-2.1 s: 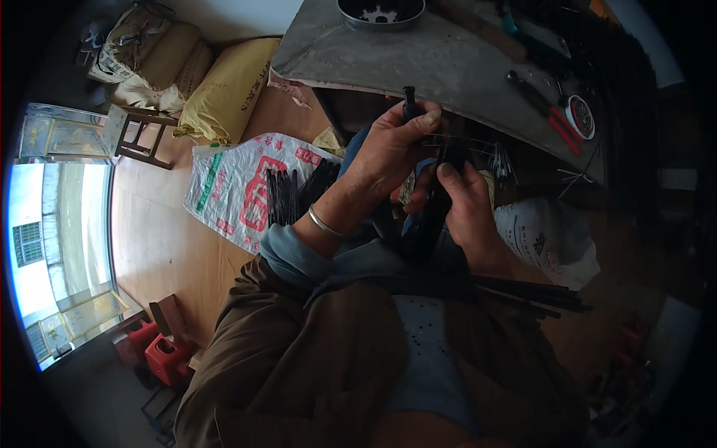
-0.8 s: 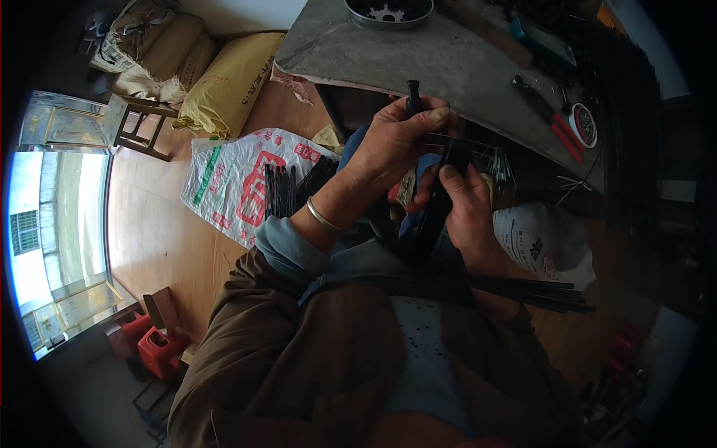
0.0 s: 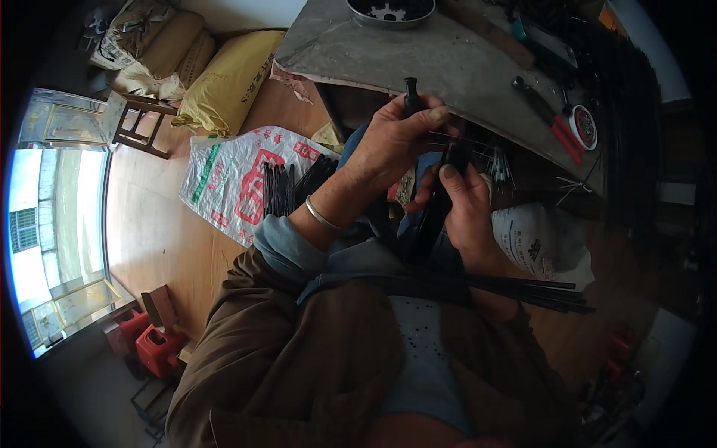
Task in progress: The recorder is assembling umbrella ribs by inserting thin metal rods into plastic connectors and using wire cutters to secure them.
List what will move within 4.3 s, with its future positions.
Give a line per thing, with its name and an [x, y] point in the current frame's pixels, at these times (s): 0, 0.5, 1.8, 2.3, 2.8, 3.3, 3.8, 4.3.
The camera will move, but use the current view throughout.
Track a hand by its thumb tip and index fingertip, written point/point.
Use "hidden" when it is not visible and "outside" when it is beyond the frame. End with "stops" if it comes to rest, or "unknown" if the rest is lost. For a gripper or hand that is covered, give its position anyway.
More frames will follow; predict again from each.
black plastic umbrella runner: [412, 100] [414, 101] [413, 95] [421, 101] [405, 101] [412, 128] [412, 134] [419, 137]
left hand: [436, 109]/[441, 108] [442, 111]/[446, 111] [437, 108]/[443, 109] [448, 114]/[450, 118] [435, 111]/[440, 119] [442, 148]/[440, 136] [444, 148]/[446, 137] [447, 152]/[452, 142]
right hand: [448, 164]/[432, 164] [449, 163]/[433, 164] [442, 167]/[433, 176] [443, 168]/[434, 170] [447, 167]/[438, 170] [446, 170]/[436, 167] [434, 179]/[431, 178] [442, 180]/[430, 182]

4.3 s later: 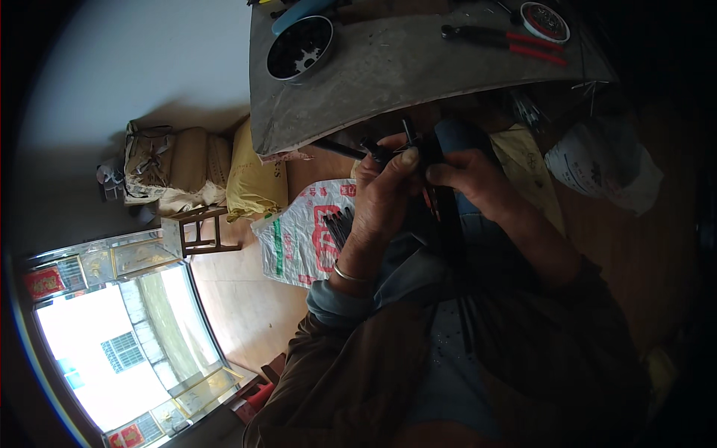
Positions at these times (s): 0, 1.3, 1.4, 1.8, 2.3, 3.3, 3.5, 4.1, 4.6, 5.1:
black plastic umbrella runner: [379, 153] [376, 157] [378, 157] [376, 161] [371, 164] [377, 167] [378, 168] [387, 101] [406, 102] [404, 101]
bundle of black umbrella ribs: [441, 202] [441, 205] [442, 205] [442, 207] [437, 211] [441, 213] [443, 216] [437, 213] stops
thin metal wire: [431, 132] [431, 130] [433, 128] [431, 132] [426, 139] [430, 143] [423, 151] [427, 141] [426, 142] [421, 140]
left hand: [408, 152]/[414, 137] [406, 150]/[409, 136] [407, 150]/[409, 137] [407, 155]/[413, 140] [402, 154]/[408, 146] [412, 164]/[418, 156] [414, 162]/[422, 153] [349, 76]/[407, 83] [400, 100]/[418, 90] [401, 104]/[423, 91]
right hand: [428, 175]/[423, 181] [424, 173]/[421, 181] [424, 174]/[423, 183] [429, 173]/[423, 186] [421, 182]/[423, 191] [418, 179]/[416, 154] [423, 178]/[419, 146] [417, 171]/[415, 157] [419, 166]/[415, 163] [415, 165]/[413, 164]

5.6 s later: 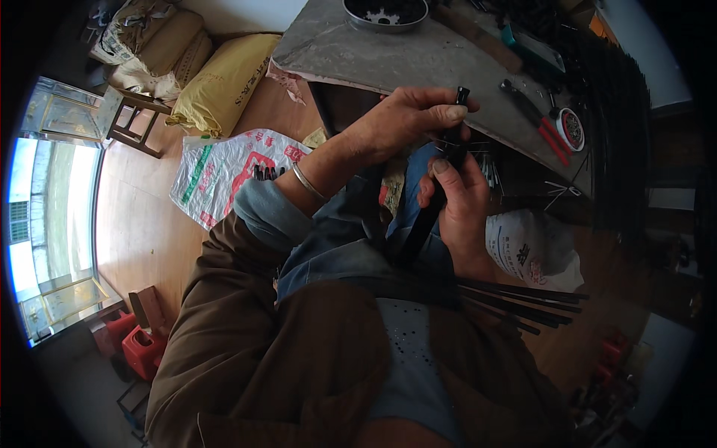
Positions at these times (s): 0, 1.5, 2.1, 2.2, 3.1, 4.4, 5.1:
black plastic umbrella runner: [459, 110] [456, 126] [464, 130] [465, 126] [464, 98] [460, 105] [460, 107]
bundle of black umbrella ribs: [430, 207] [438, 208] [444, 212] [445, 210] [428, 168] [429, 175] [426, 178]
thin metal wire: [455, 144] [459, 155] [462, 158] [462, 157] hidden hidden hidden
left hand: [460, 110]/[474, 108] [446, 162]/[452, 140] [448, 167]/[458, 150] [449, 166]/[460, 146] [458, 130]/[456, 117] [444, 133]/[445, 116] [443, 142]/[446, 123]
right hand: [442, 160]/[434, 158] [439, 176]/[433, 173] [455, 173]/[434, 162] [455, 172]/[436, 160] [445, 135]/[456, 118] [442, 150]/[437, 155] [436, 149]/[428, 161]

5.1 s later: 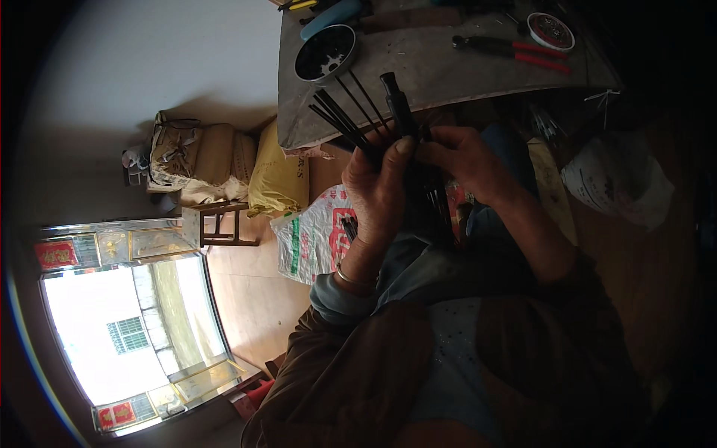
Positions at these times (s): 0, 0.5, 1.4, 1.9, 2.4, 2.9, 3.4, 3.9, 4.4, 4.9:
black plastic umbrella runner: [399, 106] [394, 107] [391, 117] [392, 119] [392, 122] [411, 121] [392, 101] [398, 101] [399, 104] [407, 103]
bundle of black umbrella ribs: [417, 179] [414, 179] [412, 185] [412, 187] [409, 188] [419, 193] [412, 169] [413, 166] [409, 165] [414, 159]
thin metal wire: hidden hidden [417, 140] [419, 140] [424, 146] [437, 152] [430, 129] [428, 130] hidden hidden
red-handled wire cutters: [512, 50] [512, 50] [512, 50] [512, 50] [512, 50] [512, 50] [512, 50] [512, 50] [512, 50] [497, 49]
left hand: [404, 144]/[399, 126] [406, 141]/[400, 123] [405, 149]/[401, 134] [401, 154]/[399, 134] [392, 150]/[409, 135] [394, 143]/[425, 136] [386, 122]/[410, 116] [397, 123]/[416, 127] [399, 126]/[415, 126] [412, 129]/[430, 132]
right hand: [415, 149]/[420, 161] [409, 152]/[410, 150] [409, 157]/[422, 168] [410, 163]/[424, 170] [407, 171]/[401, 148] [416, 176]/[416, 150] [417, 142]/[425, 111] [435, 131]/[437, 131] [442, 131]/[438, 134] [498, 61]/[508, 52]

